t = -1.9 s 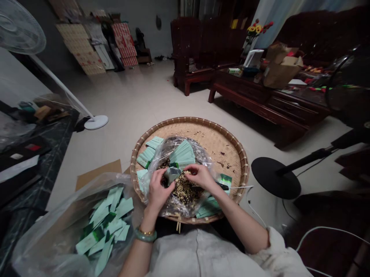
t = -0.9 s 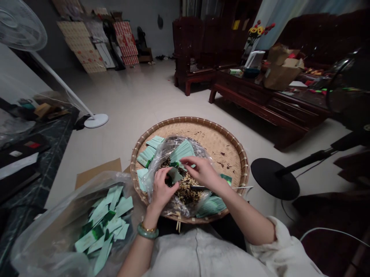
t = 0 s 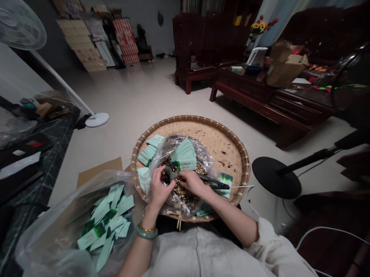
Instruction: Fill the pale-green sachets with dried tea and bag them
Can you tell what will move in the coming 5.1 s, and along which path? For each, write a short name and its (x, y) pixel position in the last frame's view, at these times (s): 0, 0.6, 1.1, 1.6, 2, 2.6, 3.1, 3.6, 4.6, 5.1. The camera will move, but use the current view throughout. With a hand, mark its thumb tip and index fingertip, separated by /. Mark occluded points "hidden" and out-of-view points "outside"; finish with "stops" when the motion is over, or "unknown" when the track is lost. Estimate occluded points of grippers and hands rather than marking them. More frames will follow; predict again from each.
pale-green sachet: (168, 175) (170, 176) (171, 176) (172, 176) (172, 178) (177, 183) (179, 183) (177, 184) (176, 180) (177, 181)
left hand: (171, 178)/(166, 167) (171, 178)/(168, 167) (173, 179)/(170, 167) (174, 180)/(171, 167) (176, 180)/(171, 167) (181, 182)/(180, 175) (178, 176)/(174, 172) (176, 176)/(172, 172) (170, 174)/(169, 173) (174, 176)/(175, 175)
right hand: (182, 183)/(177, 180) (189, 171)/(184, 168) (182, 171)/(174, 168) (180, 172)/(171, 168) (179, 175)/(167, 168) (184, 179)/(170, 169) (187, 172)/(179, 166) (184, 176)/(181, 175) (187, 170)/(184, 164) (182, 179)/(182, 177)

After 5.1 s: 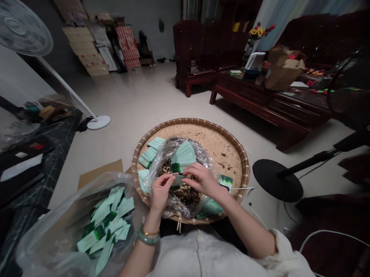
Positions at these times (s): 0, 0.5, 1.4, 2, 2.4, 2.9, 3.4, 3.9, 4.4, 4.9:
pale-green sachet: (177, 182) (181, 189) (181, 190) (178, 188) (184, 191) (184, 185) (184, 184) (183, 184) (176, 173) (134, 228)
black handheld heat sealer: (221, 187) (221, 187) (221, 187) (206, 177) (196, 177) (200, 174) (202, 177) (201, 175) (206, 174) (204, 184)
left hand: (174, 177)/(174, 176) (180, 179)/(179, 178) (189, 187)/(187, 186) (188, 185)/(185, 184) (194, 192)/(190, 190) (187, 195)/(185, 194) (183, 193)/(182, 193) (183, 192)/(182, 192) (176, 184)/(175, 182) (158, 176)/(156, 169)
right hand: (182, 180)/(182, 178) (182, 183)/(188, 186) (193, 174)/(192, 173) (206, 184)/(203, 174) (193, 183)/(190, 177) (196, 176)/(193, 173) (198, 175)/(194, 176) (196, 176)/(194, 173) (204, 181)/(201, 172) (197, 170)/(197, 164)

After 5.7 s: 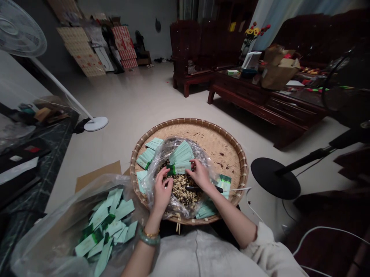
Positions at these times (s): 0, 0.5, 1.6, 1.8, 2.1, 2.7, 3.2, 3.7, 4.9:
pale-green sachet: (181, 168) (182, 175) (181, 174) (179, 172) (181, 175) (178, 178) (165, 173) (165, 174) (171, 176)
left hand: (172, 178)/(169, 170) (174, 177)/(175, 175) (174, 177)/(172, 173) (171, 175)/(173, 175) (171, 175)/(172, 171) (177, 183)/(177, 169) (168, 177)/(163, 167) (168, 177)/(163, 168) (172, 180)/(171, 168)
right hand: (188, 170)/(189, 163) (190, 167)/(185, 160) (189, 171)/(188, 172) (185, 176)/(184, 177) (188, 172)/(182, 180) (185, 172)/(179, 177) (180, 192)/(174, 175) (177, 190)/(170, 184) (187, 174)/(184, 168)

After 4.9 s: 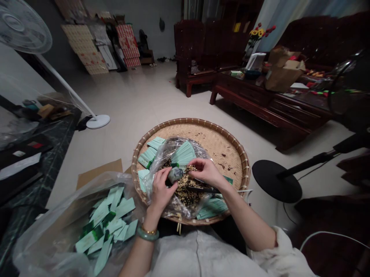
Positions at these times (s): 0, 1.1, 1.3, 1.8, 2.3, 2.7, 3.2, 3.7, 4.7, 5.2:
pale-green sachet: (175, 175) (175, 178) (173, 180) (171, 178) (171, 179) (170, 179) (173, 178) (178, 177) (184, 181) (184, 187)
left hand: (174, 180)/(173, 167) (177, 181)/(175, 167) (177, 182)/(174, 169) (175, 179)/(169, 167) (174, 180)/(169, 167) (173, 180)/(169, 167) (176, 180)/(172, 166) (181, 183)/(176, 170) (188, 194)/(183, 194) (186, 184)/(187, 183)
right hand: (189, 174)/(186, 168) (187, 168)/(180, 164) (191, 168)/(185, 163) (190, 180)/(187, 181) (185, 182)/(182, 179) (186, 181)/(183, 181) (181, 173)/(178, 169) (186, 174)/(185, 176) (193, 172)/(193, 175) (185, 181)/(188, 180)

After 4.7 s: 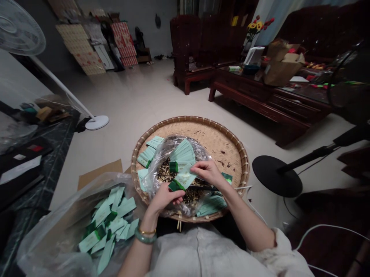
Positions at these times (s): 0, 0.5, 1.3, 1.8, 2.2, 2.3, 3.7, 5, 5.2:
pale-green sachet: (182, 180) (183, 185) (182, 187) (185, 189) (181, 187) (181, 186) (179, 181) (182, 185) (180, 182)
black handheld heat sealer: (203, 187) (203, 187) hidden hidden hidden hidden (201, 181) (200, 177) (204, 175)
left hand: (186, 192)/(182, 193) (185, 183)/(185, 182) (184, 190)/(187, 183) (178, 191)/(188, 183) (181, 190)/(185, 180) (182, 190)/(185, 180) (186, 193)/(183, 186) (183, 195)/(181, 193) (181, 194)/(178, 191)
right hand: (191, 170)/(192, 174) (184, 179)/(186, 179) (195, 185)/(190, 187) (191, 190)/(191, 191) (187, 186)/(186, 186) (188, 183)/(186, 184) (203, 188)/(198, 174) (196, 176)/(194, 177) (198, 174)/(197, 175)

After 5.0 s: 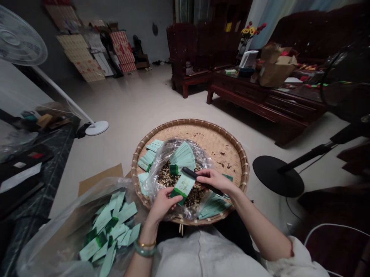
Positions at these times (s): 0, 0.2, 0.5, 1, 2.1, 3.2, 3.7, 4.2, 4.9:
pale-green sachet: (183, 188) (180, 185) (181, 188) (173, 181) (130, 200) (135, 221) stops
pale-green sachet: (181, 168) (181, 168) (181, 168) (181, 168) (181, 168) (184, 182) (184, 184) (184, 188) (187, 191)
black handheld heat sealer: (200, 178) (204, 177) (198, 178) (205, 175) (220, 193) stops
left hand: (184, 197)/(182, 195) (182, 197)/(179, 194) (183, 198)/(181, 196) (176, 191)/(173, 191) (155, 186)/(151, 175) (181, 186)/(181, 187) (181, 187)/(181, 189) (182, 189)/(182, 193) (186, 191)/(184, 198)
right hand: (196, 178)/(195, 179) (198, 176)/(197, 177) (192, 180)/(191, 177) (201, 181)/(200, 173) (191, 170)/(191, 163) (192, 176)/(188, 166) (193, 178)/(187, 170) (194, 180)/(188, 172) (195, 181)/(192, 175)

